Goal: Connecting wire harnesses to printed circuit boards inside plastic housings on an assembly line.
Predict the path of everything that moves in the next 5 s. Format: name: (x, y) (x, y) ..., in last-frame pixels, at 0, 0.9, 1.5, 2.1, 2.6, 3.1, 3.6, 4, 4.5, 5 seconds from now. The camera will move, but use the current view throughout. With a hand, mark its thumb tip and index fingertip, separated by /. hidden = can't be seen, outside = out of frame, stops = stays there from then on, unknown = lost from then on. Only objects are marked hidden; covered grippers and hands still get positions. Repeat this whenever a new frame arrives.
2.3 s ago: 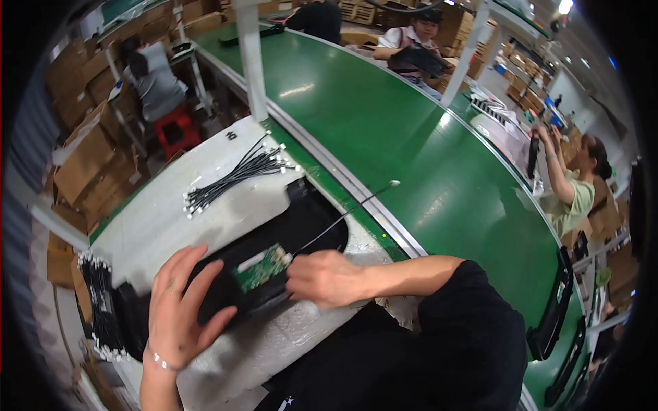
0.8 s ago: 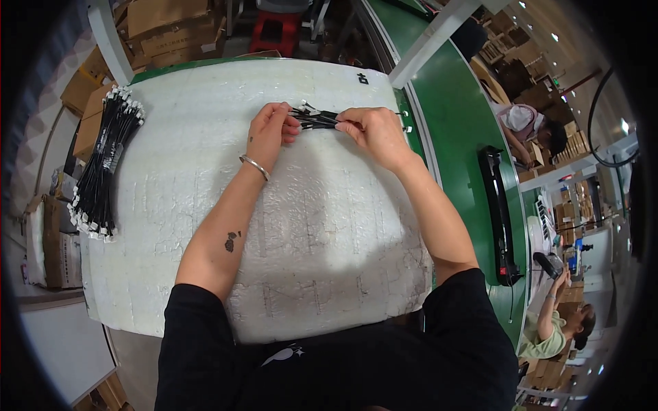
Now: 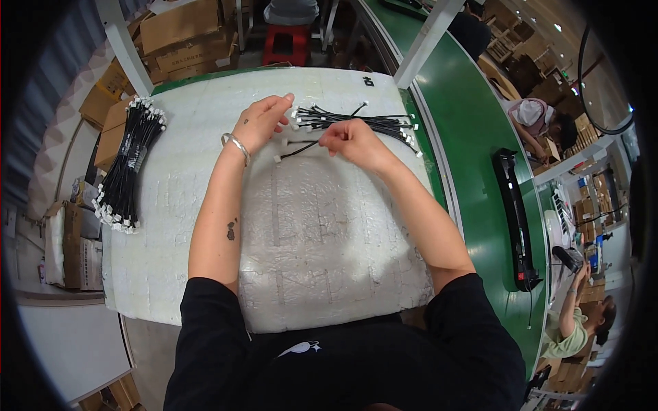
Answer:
black plastic housing with circuit board: hidden hidden hidden hidden hidden (470, 93) (470, 93) (472, 93) (509, 132) (380, 262)
black wire harness with white connectors: (344, 142) (374, 165) (383, 160) (401, 140) (410, 134) (416, 136) (452, 126) (459, 110) (482, 145) (520, 227)
left hand: (291, 98)/(290, 112) (300, 120)/(307, 125) (285, 116)/(288, 112) (341, 147)/(342, 124) (348, 134)/(347, 123) (330, 126)/(334, 132) (359, 179)/(359, 169) (354, 178)/(352, 172) (342, 162)/(344, 147) (297, 291)/(305, 278)
right hand: (321, 144)/(320, 150) (345, 162)/(345, 157) (336, 161)/(337, 159) (345, 148)/(341, 133) (350, 142)/(347, 131) (363, 145)/(355, 133) (418, 109)/(423, 109) (425, 95)/(434, 95) (479, 189)/(497, 189) (439, 232)/(444, 226)

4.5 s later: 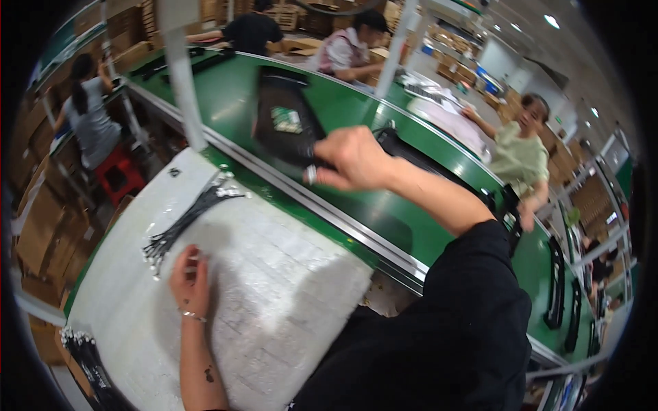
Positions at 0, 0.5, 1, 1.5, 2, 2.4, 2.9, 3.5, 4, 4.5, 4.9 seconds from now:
black plastic housing with circuit board: (286, 118) (282, 320) (244, 355) (244, 355) (242, 352) (240, 334) (261, 282) (353, 134) (366, 134) stops
black wire harness with white connectors: (298, 133) (385, 188) (299, 282) (281, 290) (286, 285) (291, 259) (305, 221) (424, 150) stops
loose bunch of black wire harnesses: (190, 216) (190, 216) (190, 216) (190, 216) (190, 216) (190, 216) (190, 216) (190, 216) (190, 216) (199, 199) (202, 192)
left hand: (206, 260)/(197, 247) (267, 375)/(260, 364) (262, 289)/(272, 295) (259, 305)/(260, 311) (259, 353)/(231, 314) (252, 344)/(224, 301) (237, 333)/(217, 294) (237, 306)/(220, 270) (206, 248)/(196, 227) (173, 237)/(168, 230) (151, 236)/(150, 230)
right hand: (317, 178)/(334, 162) (317, 245)/(314, 238) (267, 264)/(259, 256) (271, 290)/(267, 289) (283, 290)/(279, 292) (284, 288)/(280, 287) (281, 319)/(276, 305) (373, 165)/(380, 157) (245, 191)/(240, 180) (189, 215)/(188, 214) (186, 200)/(185, 201)

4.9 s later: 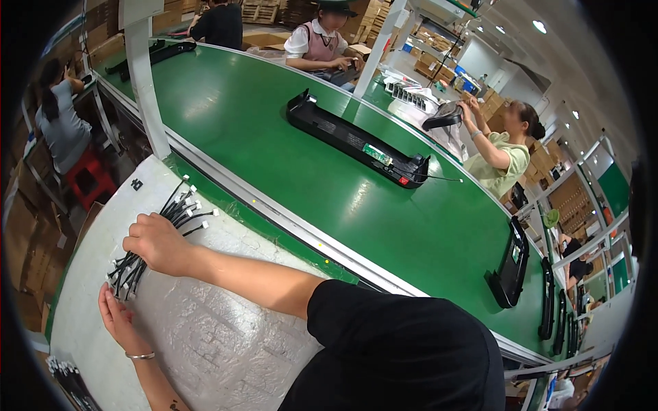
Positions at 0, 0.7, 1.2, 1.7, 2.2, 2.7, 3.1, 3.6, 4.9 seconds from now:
black wire harness with white connectors: hidden (193, 263) (188, 271) (163, 256) (156, 246) (163, 243) (156, 254) (161, 267) (169, 206)
left hand: (106, 293)/(104, 283) (131, 290)/(134, 286) (126, 294)/(114, 276) (152, 295)/(102, 268) (127, 306)/(88, 278) (124, 300)/(103, 277) (128, 324)/(125, 315) (136, 341)/(132, 331) (153, 290)/(152, 287)
right hand: (136, 250)/(136, 251) (150, 301)/(151, 290) (143, 303)/(123, 281) (132, 286)/(116, 290) (120, 290)/(104, 299) (125, 288)/(115, 291) (143, 316)/(146, 314) (151, 338)/(140, 331) (149, 219)/(151, 220)

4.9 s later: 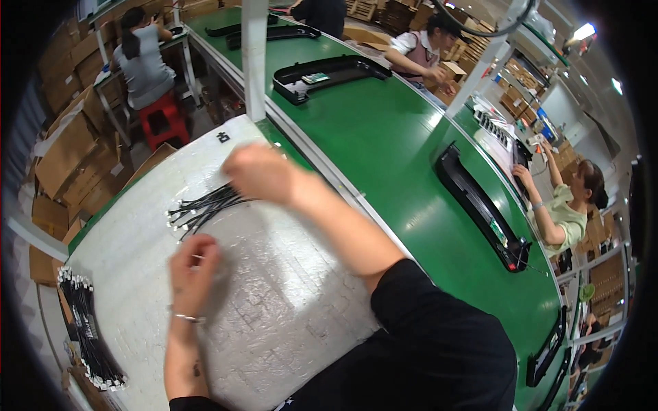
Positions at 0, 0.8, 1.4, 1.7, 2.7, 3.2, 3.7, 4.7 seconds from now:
black plastic housing with circuit board: (331, 77) (350, 75) (275, 331) (262, 382) (251, 361) stops
black wire harness with white connectors: (262, 170) (354, 104) (438, 268) (356, 261) (352, 282) (319, 262) (330, 250) (323, 311)
left hand: (215, 248)/(214, 245) (261, 255)/(259, 245) (284, 367)/(291, 354) (297, 375)/(292, 360) (257, 326)/(254, 301) (312, 319)/(306, 286) (273, 312)/(287, 307) (278, 323)/(272, 320)
right hand: (236, 176)/(236, 178) (330, 104)/(336, 96) (415, 270)/(402, 272) (327, 268)/(306, 266) (299, 309)/(301, 307) (297, 263)/(288, 254) (367, 180)/(374, 187) (295, 325)/(295, 322)

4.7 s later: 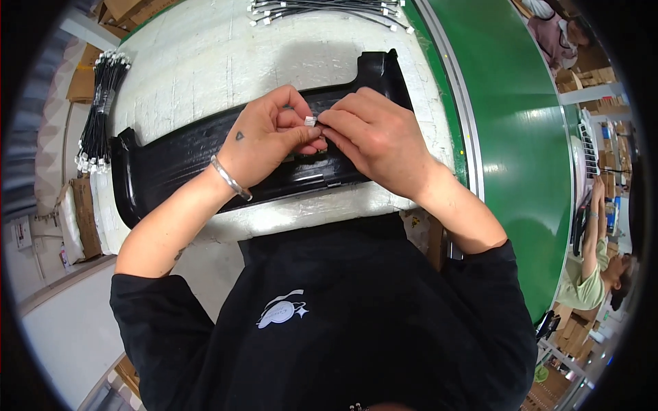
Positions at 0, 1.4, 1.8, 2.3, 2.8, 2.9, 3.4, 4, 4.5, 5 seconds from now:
black plastic housing with circuit board: (262, 152) (263, 154) (268, 137) (481, 34) (547, 139) stops
black wire harness with white connectors: (375, 128) (410, 125) (419, 118) (557, 150) (570, 200) stops
black wire harness with white connectors: hidden hidden hidden hidden hidden hidden outside (371, 30) (362, 43) (373, 40)
left hand: (313, 126)/(309, 120) (271, 164)/(287, 107) (274, 165)/(293, 101) (249, 105)/(266, 41) (270, 34)/(256, 14) (276, 22)/(259, 5) (284, 24)/(270, 12) (280, 7)/(281, 6) (285, 29)/(287, 33) (291, 32)/(293, 35)
right hand: (333, 133)/(337, 127) (355, 147)/(349, 145) (325, 202)/(323, 174) (489, 106)/(500, 109) (477, 47)/(484, 34) (404, 16)/(403, 7) outside (313, 10)/(310, 5) (305, 42)/(306, 40) (311, 44)/(314, 44)

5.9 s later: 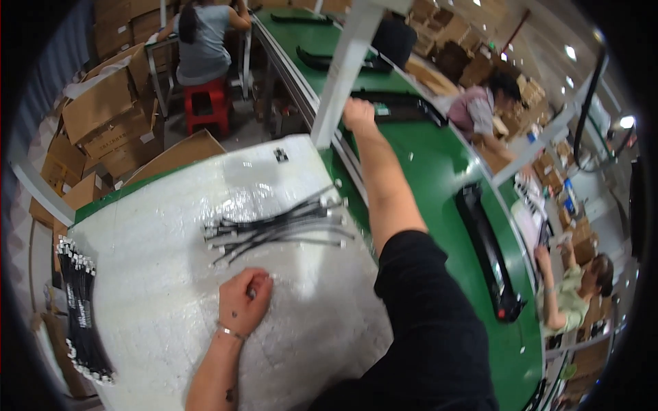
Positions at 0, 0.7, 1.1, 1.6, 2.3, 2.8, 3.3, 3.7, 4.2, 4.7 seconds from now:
black plastic housing with circuit board: (396, 108) (468, 240) (319, 387) (282, 391) (282, 391) (287, 393) (289, 394) (358, 351) (453, 186) (457, 214)
black wire harness with white connectors: (375, 128) (485, 312) (479, 350) (387, 326) (393, 351) (397, 349) (402, 348) (462, 331) (486, 298) (504, 269)
left hand: (267, 279)/(263, 275) (288, 289)/(283, 272) (286, 406)/(291, 407) (326, 386)/(329, 375) (318, 369)/(312, 358) (289, 391)/(293, 347) (288, 384)/(293, 342) outside/(326, 405) (292, 320)/(287, 298) (296, 278)/(287, 257)
right hand: (345, 111)/(347, 110) (452, 298)/(476, 294) (456, 347)/(451, 350) (360, 326)/(339, 319) (353, 365)/(354, 364) (347, 367)/(349, 362) (339, 388)/(340, 382) (383, 352)/(398, 350) (456, 199)/(464, 193) (283, 210)/(281, 202)

